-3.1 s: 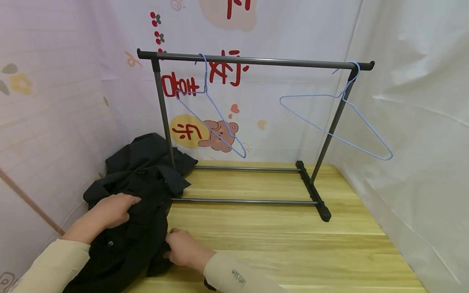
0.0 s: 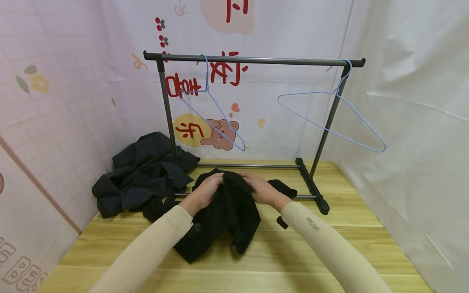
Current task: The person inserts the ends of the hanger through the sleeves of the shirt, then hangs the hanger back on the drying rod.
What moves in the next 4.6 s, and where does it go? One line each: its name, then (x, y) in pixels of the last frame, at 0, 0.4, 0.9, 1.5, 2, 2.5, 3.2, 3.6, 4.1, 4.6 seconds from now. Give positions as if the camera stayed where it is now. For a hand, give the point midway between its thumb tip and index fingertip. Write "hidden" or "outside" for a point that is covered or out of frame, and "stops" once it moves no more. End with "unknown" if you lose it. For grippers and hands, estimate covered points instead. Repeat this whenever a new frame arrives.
black button-up shirt: (226, 210) (215, 206) (211, 207) (221, 203) (240, 199) (252, 192) (235, 207) stops
left hand: (232, 180) (203, 179) (198, 185) (208, 204) (219, 207) (206, 187) (170, 187) (219, 188) (216, 176) (215, 187)
right hand: (240, 188) (251, 196) (243, 200) (263, 168) (312, 154) (314, 142) (269, 188) (271, 189) (270, 181) (266, 186)

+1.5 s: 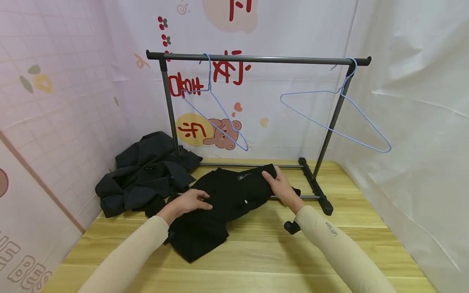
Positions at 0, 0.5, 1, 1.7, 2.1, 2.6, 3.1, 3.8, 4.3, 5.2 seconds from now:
black button-up shirt: (224, 203) (242, 199) (255, 192) (237, 207) (237, 208) (240, 204) (239, 205) (239, 209) stops
left hand: (210, 204) (221, 207) (208, 187) (172, 186) (222, 188) (218, 176) (217, 187) stops
right hand: (266, 168) (316, 154) (318, 142) (272, 188) (274, 189) (273, 181) (269, 186) (264, 192) (265, 186) (286, 174)

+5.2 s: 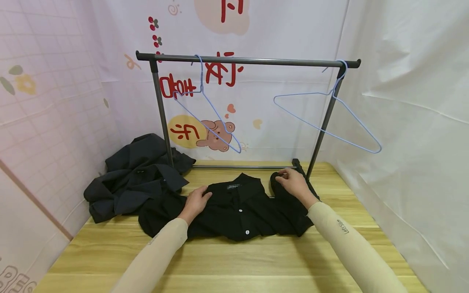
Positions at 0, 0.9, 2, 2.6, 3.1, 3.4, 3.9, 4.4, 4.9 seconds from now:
light blue wire hanger: (330, 114) (330, 114) (321, 104) (306, 129) (285, 162) (280, 174) (272, 178) (255, 184) (251, 184)
left hand: (211, 192) (211, 193) (210, 192) (209, 191) (211, 186) (211, 183) (213, 179) (222, 178) (221, 178)
right hand: (279, 175) (334, 120) (345, 114) (332, 137) (316, 164) (312, 172) (303, 173) (283, 176) (277, 179)

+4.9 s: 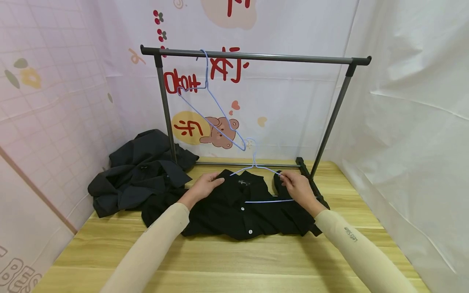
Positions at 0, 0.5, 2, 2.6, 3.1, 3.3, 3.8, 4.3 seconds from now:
light blue wire hanger: (254, 182) (239, 189) (241, 196) (242, 197) (244, 197) stops
left hand: (224, 176) (232, 179) (233, 183) (226, 190) (194, 194) (187, 195) stops
right hand: (281, 178) (261, 185) (245, 190) stops

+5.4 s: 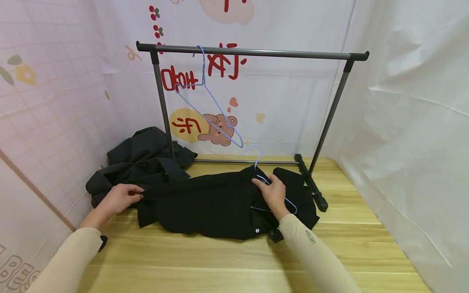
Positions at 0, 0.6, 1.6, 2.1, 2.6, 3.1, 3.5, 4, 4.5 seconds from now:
light blue wire hanger: (255, 187) (255, 187) (255, 188) (253, 189) (249, 191) (241, 187) (232, 180) (232, 175) (233, 174)
left hand: (142, 195) (115, 173) (104, 179) (203, 168) (243, 177) (229, 173) (221, 169) (222, 167) (224, 166)
right hand: (259, 183) (260, 183) (259, 182) (258, 185) (256, 185) (274, 178) (280, 186) (248, 199) (259, 192)

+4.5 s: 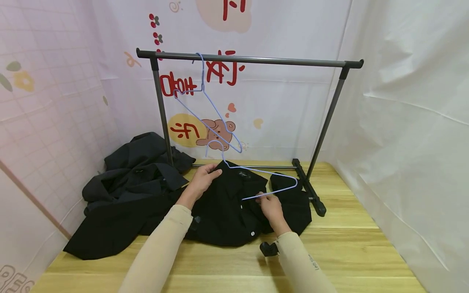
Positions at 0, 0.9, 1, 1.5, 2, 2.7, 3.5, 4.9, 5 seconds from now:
light blue wire hanger: (232, 179) (226, 179) (226, 179) (219, 181) (226, 182) (233, 183) (254, 177) (244, 182) (242, 182)
left hand: (222, 171) (215, 171) (214, 171) (213, 174) (222, 173) (222, 175) (184, 184) (221, 181) (219, 182)
right hand: (258, 196) (274, 185) (274, 182) (279, 177) (263, 176) (260, 180) (280, 180) (270, 183) (269, 184)

